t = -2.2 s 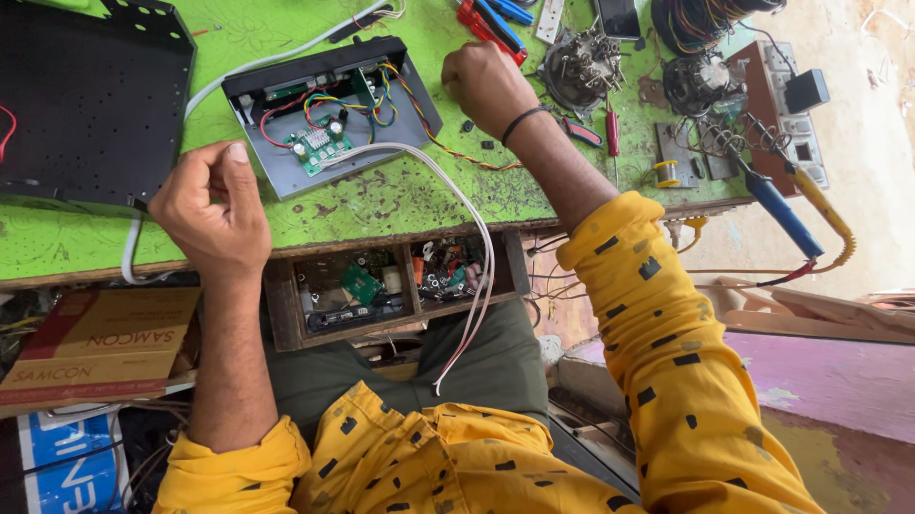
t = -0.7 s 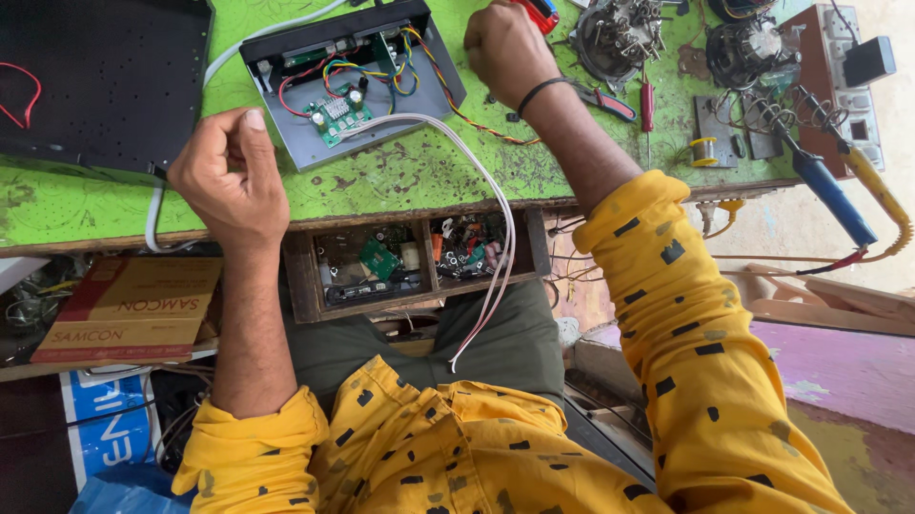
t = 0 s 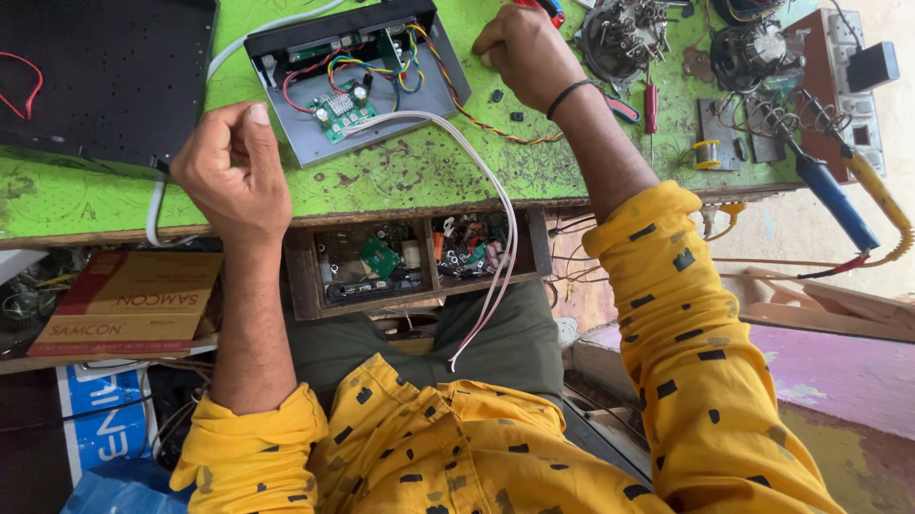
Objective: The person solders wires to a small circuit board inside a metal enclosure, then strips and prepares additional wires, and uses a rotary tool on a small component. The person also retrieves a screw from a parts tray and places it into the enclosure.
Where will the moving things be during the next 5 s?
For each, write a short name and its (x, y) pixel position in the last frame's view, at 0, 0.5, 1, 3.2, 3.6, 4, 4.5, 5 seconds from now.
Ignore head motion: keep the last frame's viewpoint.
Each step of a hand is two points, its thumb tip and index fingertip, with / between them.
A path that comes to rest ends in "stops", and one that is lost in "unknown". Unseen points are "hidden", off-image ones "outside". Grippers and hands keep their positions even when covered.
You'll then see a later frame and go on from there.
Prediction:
left hand: (256, 104)/(265, 115) (255, 105)/(264, 116) (255, 105)/(264, 118) outside unknown
right hand: (485, 54)/(479, 50) (488, 50)/(481, 49) (483, 52)/(478, 52) (487, 57)/(489, 55) (489, 62)/(491, 61) (492, 60)/(498, 50) (492, 53)/(499, 44) (537, 19)/outside

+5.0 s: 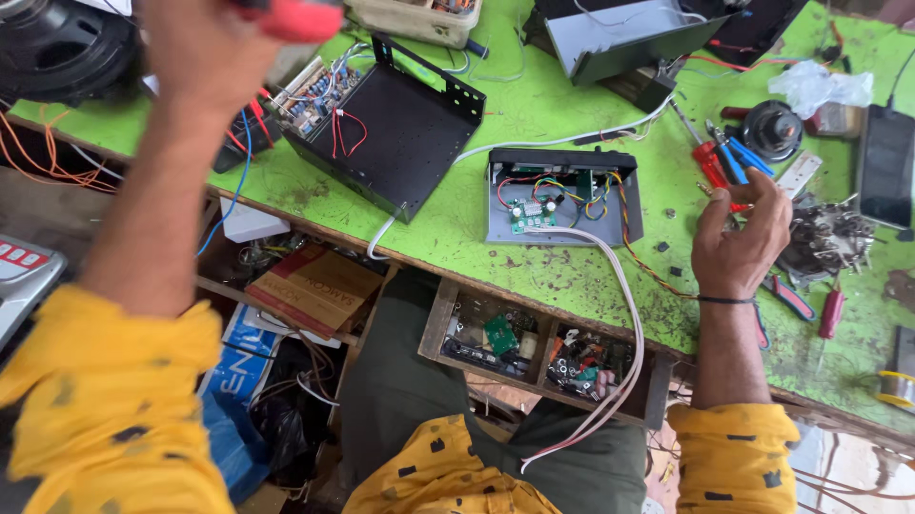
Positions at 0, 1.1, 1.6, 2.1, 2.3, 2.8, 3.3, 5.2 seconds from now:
red and black cordless drill: hidden (427, 435) (410, 439) (407, 456) (419, 450) (425, 450) (416, 450) (418, 439)
thin metal driver bit: hidden hidden hidden hidden (506, 390) (490, 398) (474, 404) hidden
right hand: (726, 196)/(749, 175) (515, 456)/(521, 429) (497, 401)/(501, 393) (479, 431)/(457, 409) (480, 436)/(490, 368) (479, 454)/(458, 384) (486, 418)/(478, 394) (852, 77)/(865, 77)

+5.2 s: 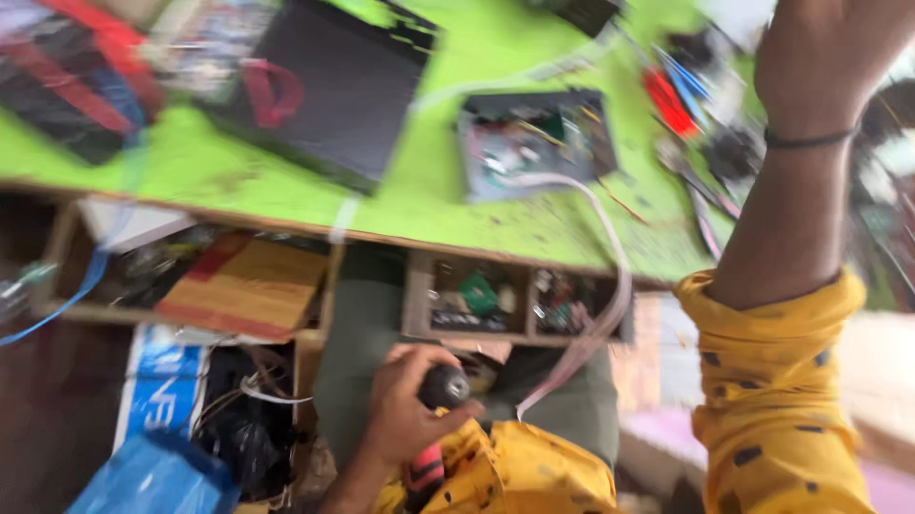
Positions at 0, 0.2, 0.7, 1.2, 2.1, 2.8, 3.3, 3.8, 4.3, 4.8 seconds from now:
red and black cordless drill: (432, 421) (438, 427) (443, 451) (446, 452) (458, 433) (456, 434) (455, 425) stops
thick silver drill bit: (663, 126) (663, 126) (663, 126) (634, 203) (552, 418) (520, 417) (520, 404) (521, 407) (519, 415) (518, 396)
left hand: (479, 405)/(451, 365) (469, 396)/(449, 359) (472, 423)/(449, 381) (496, 437)/(462, 372) (519, 471)/(474, 351) (509, 440)/(480, 355) (527, 433)/(479, 356) (527, 435)/(492, 361) (524, 423)/(498, 364) (505, 428)/(487, 359)
right hand: outside (770, 148)/(759, 145) (698, 120)/(695, 112) unknown

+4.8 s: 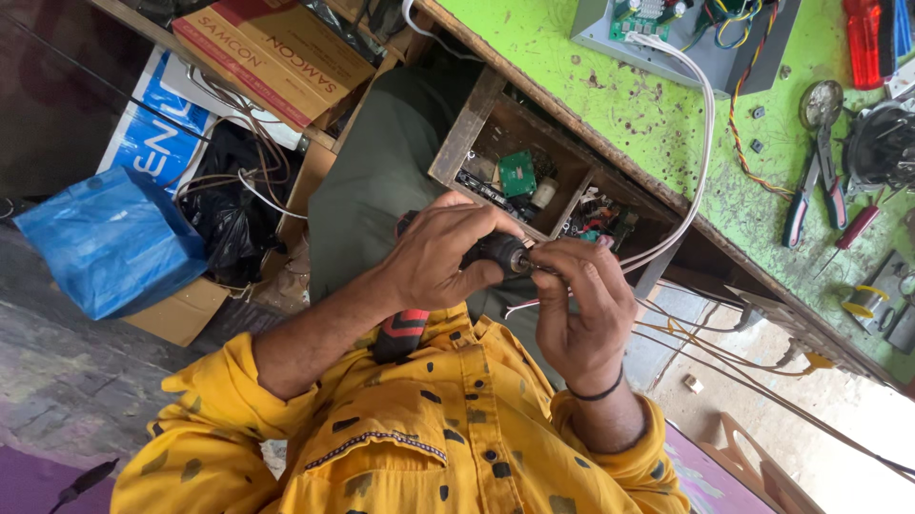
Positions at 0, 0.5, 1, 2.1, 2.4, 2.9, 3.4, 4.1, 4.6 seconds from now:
red and black cordless drill: (446, 276) (438, 273) (439, 285) (416, 291) (397, 285) (390, 286) (390, 282) (378, 283) (396, 224)
thick silver drill bit: (536, 266) (532, 260) (491, 278) hidden hidden hidden (529, 253) (543, 152) (557, 50)
left hand: (498, 299)/(506, 230) (476, 282)/(504, 186) (444, 248)/(489, 209) (498, 277)/(496, 246) (500, 266)/(491, 225) (478, 281)/(484, 240) (485, 279)/(498, 237) (458, 268)/(449, 242) (534, 178)/(464, 50)
right hand: (538, 264)/(540, 254) (493, 292)/(522, 221) (455, 295)/(493, 234) (533, 258)/(518, 227) (509, 235)/(507, 213) (501, 241)/(500, 215) (545, 260)/(532, 240) (494, 245)/(495, 239) (395, 313)/(473, 212)

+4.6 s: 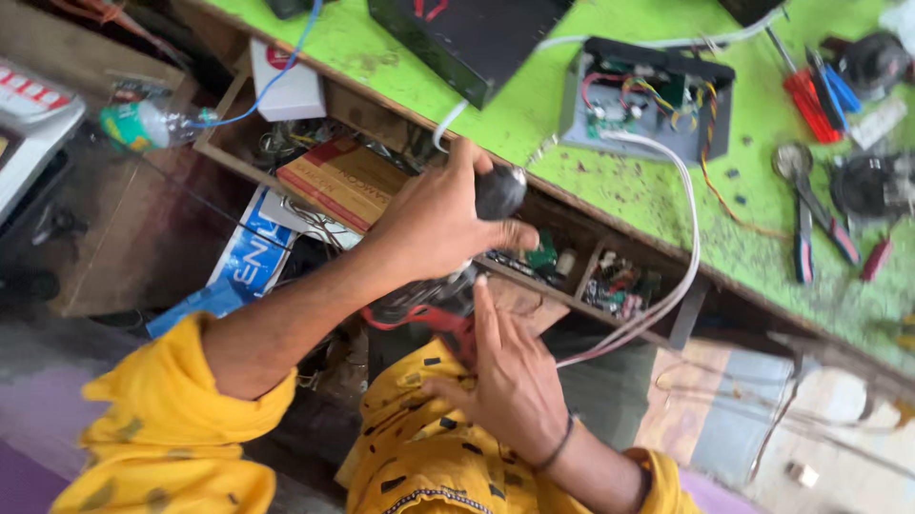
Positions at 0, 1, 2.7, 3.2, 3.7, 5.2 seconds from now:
red and black cordless drill: (436, 286) (536, 285) (538, 6) outside outside outside
thick silver drill bit: (540, 151) (514, 125) hidden hidden hidden hidden
left hand: (537, 240)/(477, 160) (547, 244)/(517, 178) (422, 119)/(428, 107) (412, 328)/(388, 306) (442, 307)/(407, 273) (521, 400)/(498, 395)
right hand: (441, 365)/(496, 274) (552, 313)/(563, 298) (576, 86)/(592, 35) unknown

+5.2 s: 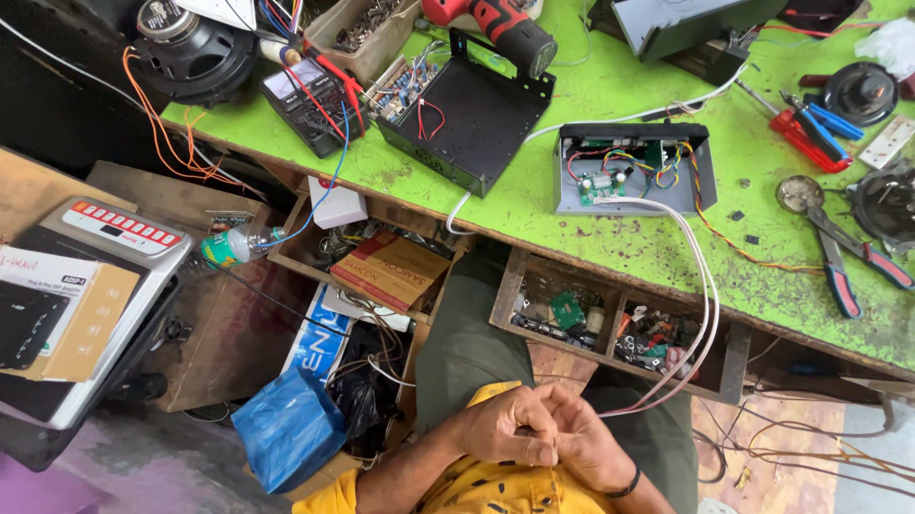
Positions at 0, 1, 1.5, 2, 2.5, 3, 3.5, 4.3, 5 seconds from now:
left hand: (550, 463)/(533, 461) (557, 457)/(519, 448) (551, 449)/(525, 443) (540, 423)/(519, 435) (551, 413)/(516, 417) (432, 175)/(412, 157) (445, 153)/(369, 131) (368, 80)/(329, 48) (346, 18)/outside
right hand: (551, 441)/(534, 409) (541, 432)/(530, 403) (537, 429)/(534, 407) (529, 429)/(522, 403) (530, 408)/(532, 395) (751, 251)/(759, 266) (761, 251)/(757, 260) (752, 246)/(744, 253) (737, 249)/(734, 249)

